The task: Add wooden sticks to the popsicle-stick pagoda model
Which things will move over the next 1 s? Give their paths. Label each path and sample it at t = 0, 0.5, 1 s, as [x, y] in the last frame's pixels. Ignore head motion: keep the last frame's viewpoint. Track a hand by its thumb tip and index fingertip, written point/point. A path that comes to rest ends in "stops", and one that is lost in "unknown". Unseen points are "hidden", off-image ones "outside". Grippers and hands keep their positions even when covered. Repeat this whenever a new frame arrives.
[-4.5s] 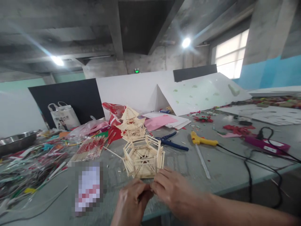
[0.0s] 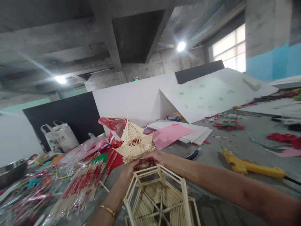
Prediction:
short wooden stick: hidden [158, 149] [226, 224]

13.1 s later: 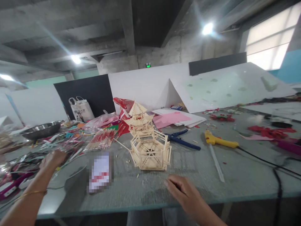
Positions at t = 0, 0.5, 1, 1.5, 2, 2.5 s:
white utility knife: [77, 153] [101, 160] [128, 169] [161, 179] [162, 180] [165, 179]
right hand: [165, 180]/[176, 191] [165, 182]/[177, 193] [163, 181]/[174, 193] [162, 176]/[160, 178] [161, 178]/[162, 185] [165, 168]/[163, 178]

